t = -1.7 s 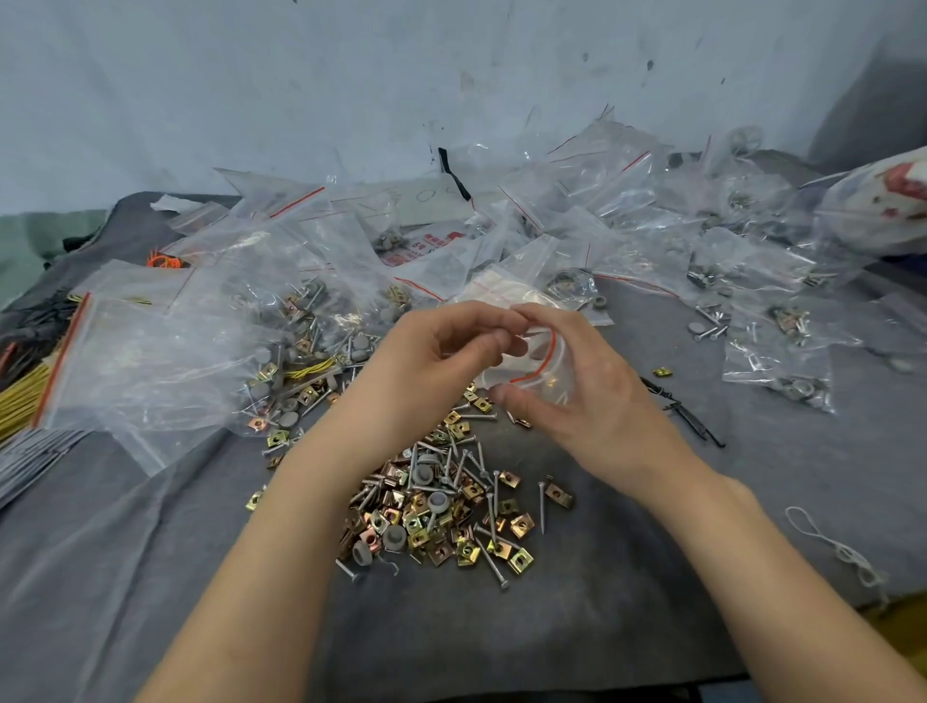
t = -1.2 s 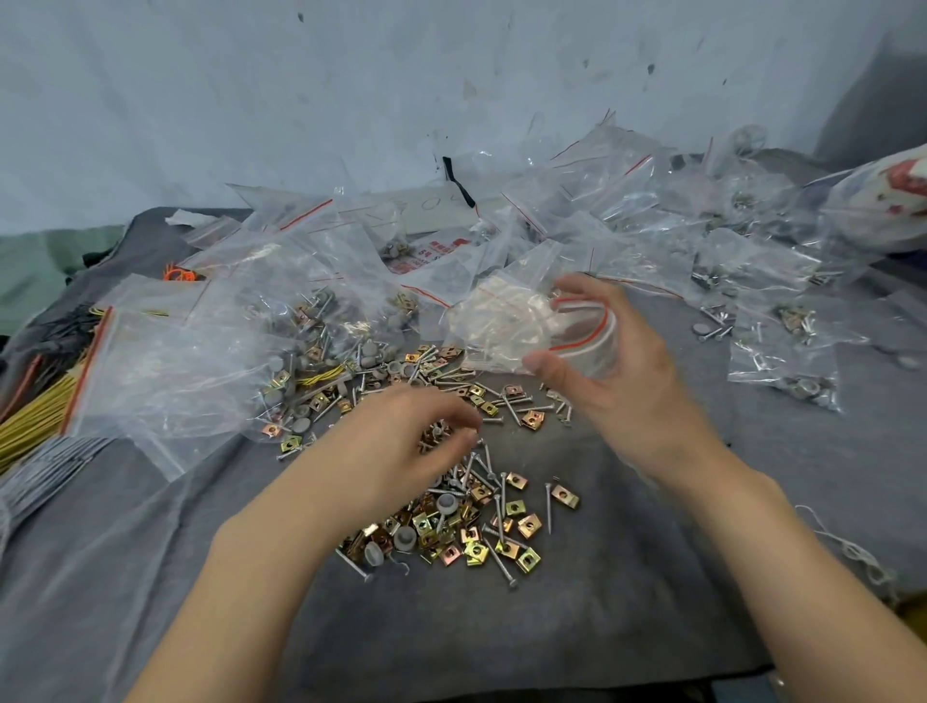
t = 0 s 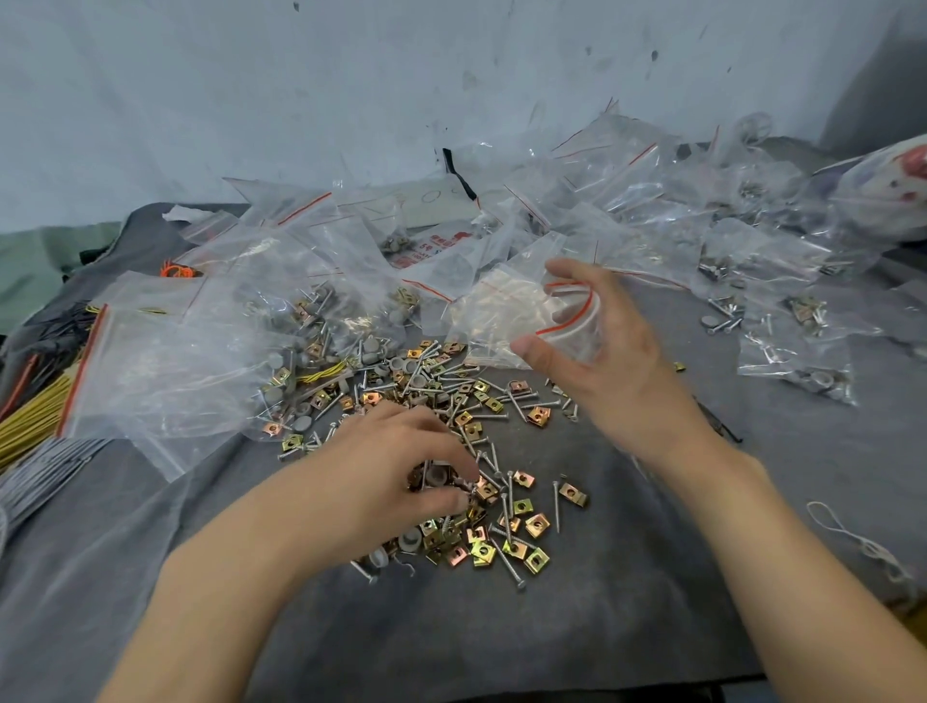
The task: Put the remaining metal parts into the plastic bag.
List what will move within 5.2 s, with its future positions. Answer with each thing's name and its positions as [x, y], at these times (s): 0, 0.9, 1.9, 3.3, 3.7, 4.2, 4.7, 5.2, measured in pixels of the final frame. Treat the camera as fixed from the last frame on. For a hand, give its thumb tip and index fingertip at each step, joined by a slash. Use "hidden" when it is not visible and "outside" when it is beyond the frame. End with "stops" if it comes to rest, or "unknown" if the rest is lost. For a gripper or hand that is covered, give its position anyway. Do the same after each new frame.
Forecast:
clear zip bag with red seal: [571, 330] [543, 350] [556, 347] [543, 357] [548, 355] [571, 341] [560, 341] [551, 355]
round gray cap: hidden hidden hidden hidden hidden [434, 474] [433, 476] [465, 332]
left hand: [472, 494]/[482, 470] [474, 328]/[487, 332] [463, 445]/[460, 436] [520, 341]/[529, 331] [510, 303]/[528, 302] [473, 403]/[481, 397] [443, 469]/[445, 464] [465, 332]/[468, 327]
right hand: [515, 340]/[547, 265] [500, 370]/[524, 291] [512, 366]/[535, 284] [495, 386]/[513, 302] [503, 377]/[525, 292] [524, 355]/[550, 275] [516, 359]/[539, 282] [505, 374]/[526, 292]

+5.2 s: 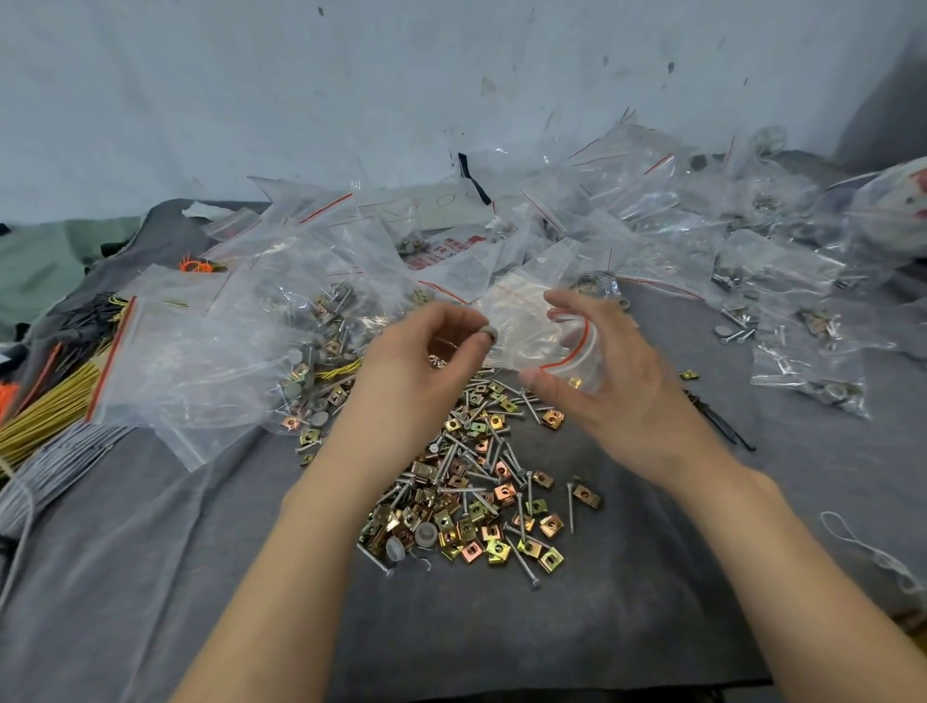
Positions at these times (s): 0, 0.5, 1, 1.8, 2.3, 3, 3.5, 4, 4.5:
clear zip bag with red seal: [571, 358] [566, 356] [573, 356] [621, 343] [552, 354] [548, 357] [560, 359] [612, 340] [646, 342]
round gray cap: [488, 333] [534, 333] hidden hidden hidden hidden hidden hidden hidden
round gray cap: hidden hidden hidden [424, 434] [431, 432] [501, 332] hidden hidden hidden
left hand: [487, 334]/[489, 328] [527, 337]/[528, 327] [504, 301]/[525, 298] [422, 405]/[429, 408] [433, 417]/[424, 420] [497, 328]/[499, 322] [504, 309]/[520, 305] [440, 374]/[449, 376] [439, 426]/[437, 420]
right hand: [525, 375]/[548, 296] [525, 379]/[547, 296] [530, 375]/[554, 295] [568, 329]/[602, 261] [510, 372]/[532, 297] [506, 376]/[528, 297] [514, 378]/[538, 298] [556, 334]/[588, 268] [634, 280]/[666, 230]

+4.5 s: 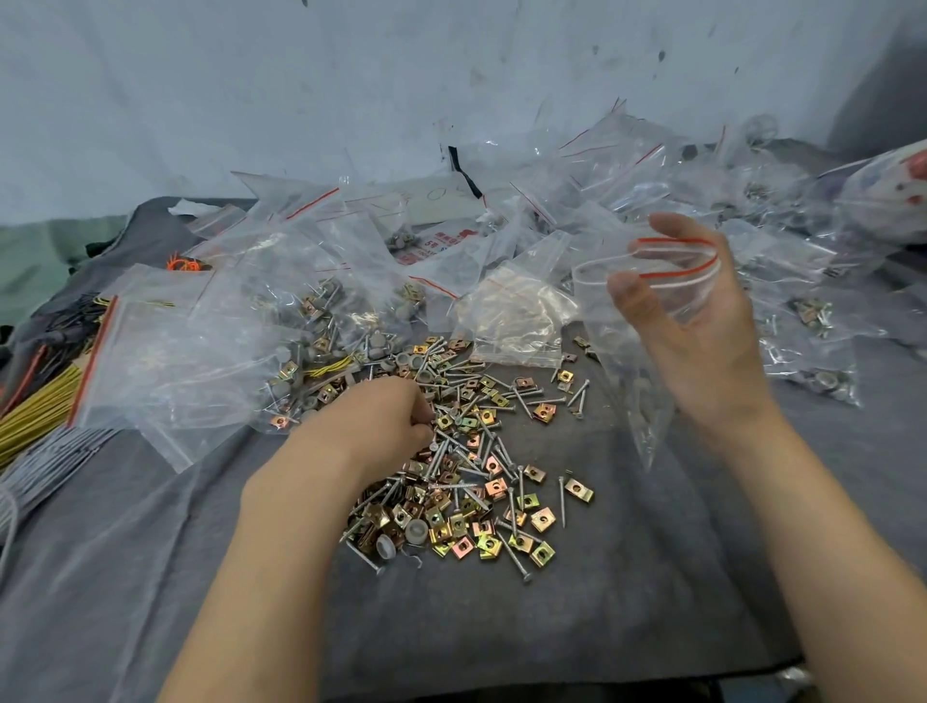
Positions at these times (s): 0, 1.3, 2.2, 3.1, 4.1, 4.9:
clear zip bag with red seal: [634, 333] [557, 351] [574, 339] [552, 348] [644, 327] [543, 348]
left hand: [429, 422]/[428, 416] [504, 319]/[515, 306] [413, 379]/[390, 364] [380, 395]/[398, 387] [391, 385]/[390, 383] [382, 388]/[397, 390]
right hand: [621, 271]/[653, 219] [511, 373]/[531, 291] [528, 354]/[550, 279] [511, 364]/[530, 290] [669, 236]/[660, 217] [497, 377]/[521, 289]

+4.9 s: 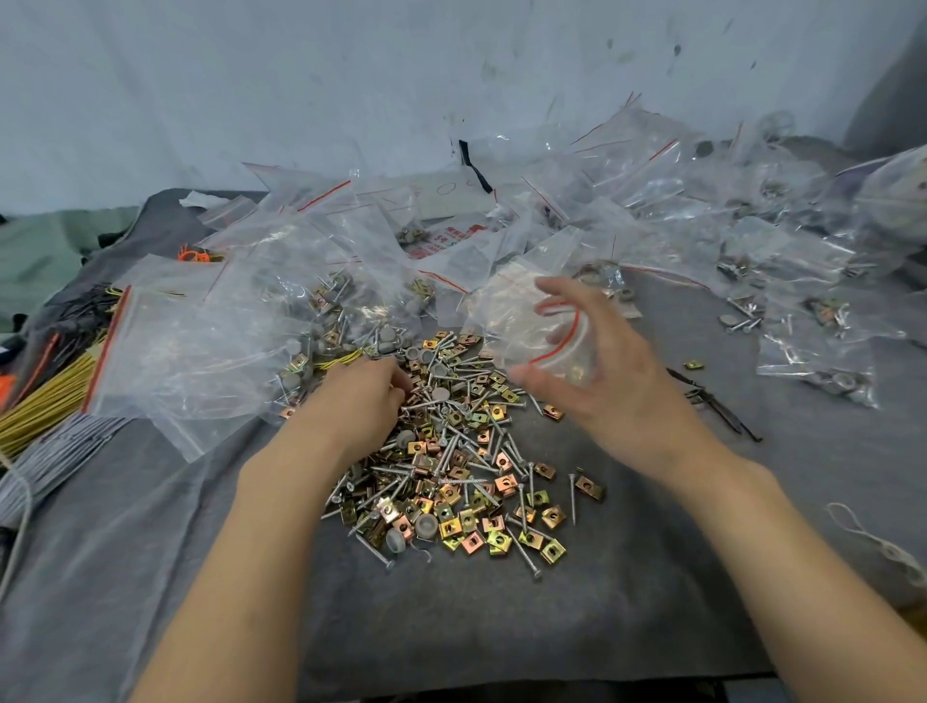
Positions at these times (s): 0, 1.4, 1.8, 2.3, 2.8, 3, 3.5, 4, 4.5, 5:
clear zip bag with red seal: [558, 344] [542, 362] [550, 357] [582, 342] [583, 339] [583, 337] [578, 342] [567, 346] [571, 345] [581, 341]
left hand: [392, 382]/[406, 385] [511, 336]/[515, 303] [501, 301]/[516, 280] [414, 376]/[412, 366] [398, 378]/[407, 358] [413, 373]/[416, 361] [403, 368]/[404, 364] [514, 310]/[522, 301] [524, 299]/[542, 282] [496, 395]/[502, 390]
right hand: [510, 373]/[535, 284] [505, 389]/[522, 299] [511, 384]/[530, 296] [536, 358]/[563, 274] [538, 357]/[563, 273] [539, 356]/[564, 272] [536, 358]/[561, 274] [525, 366]/[549, 280] [529, 369]/[555, 278] [535, 363]/[563, 273]

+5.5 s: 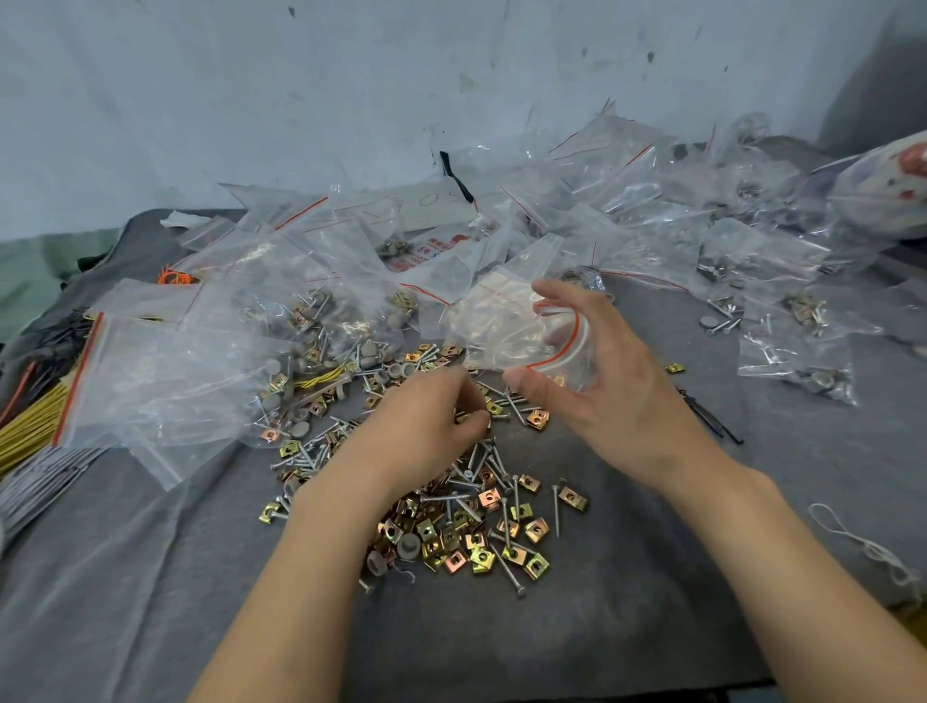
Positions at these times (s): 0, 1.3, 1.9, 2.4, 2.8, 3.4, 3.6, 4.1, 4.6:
clear zip bag with red seal: [556, 352] [552, 352] [553, 355] [555, 348] [561, 351] [560, 340] stops
left hand: [487, 410]/[479, 410] [461, 330]/[478, 321] [526, 323]/[540, 316] [487, 332]/[505, 337] [550, 357]/[564, 369] [482, 293]/[502, 313] [488, 390]/[498, 392] [496, 404]/[494, 399] [459, 328]/[462, 322]
right hand: [510, 375]/[535, 286] [510, 376]/[533, 287] [511, 379]/[535, 286] [520, 371]/[537, 289] [521, 389]/[533, 290] [525, 377]/[555, 279] [529, 369]/[561, 274] [534, 363]/[564, 275] [535, 363]/[561, 275]

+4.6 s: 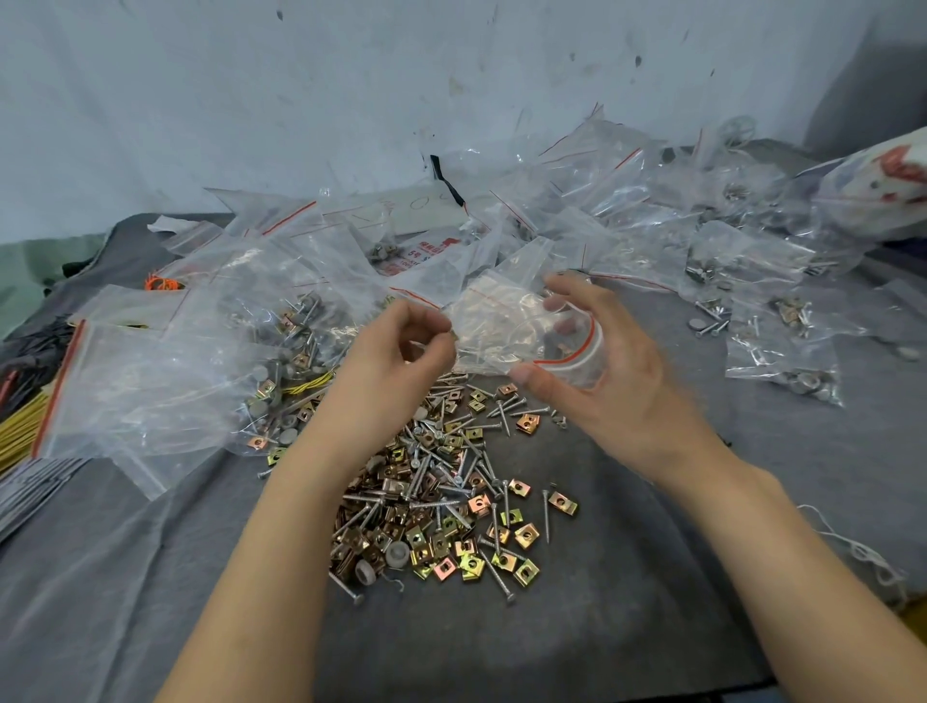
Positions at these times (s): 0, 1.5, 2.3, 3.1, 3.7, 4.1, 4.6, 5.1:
brass clip nut: hidden hidden hidden hidden hidden hidden [503, 353] [525, 345]
left hand: [448, 333]/[450, 327] [458, 364]/[465, 357] [473, 397]/[481, 390] [467, 352]/[464, 363] [482, 374]/[476, 392] [490, 383]/[481, 398] [497, 344]/[513, 354] [511, 342]/[524, 329]
right hand: [523, 368]/[549, 280] [516, 378]/[543, 286] [524, 373]/[548, 287] [520, 371]/[545, 284] [522, 370]/[547, 285] [526, 365]/[549, 283] [523, 366]/[545, 285] [521, 357]/[522, 325]

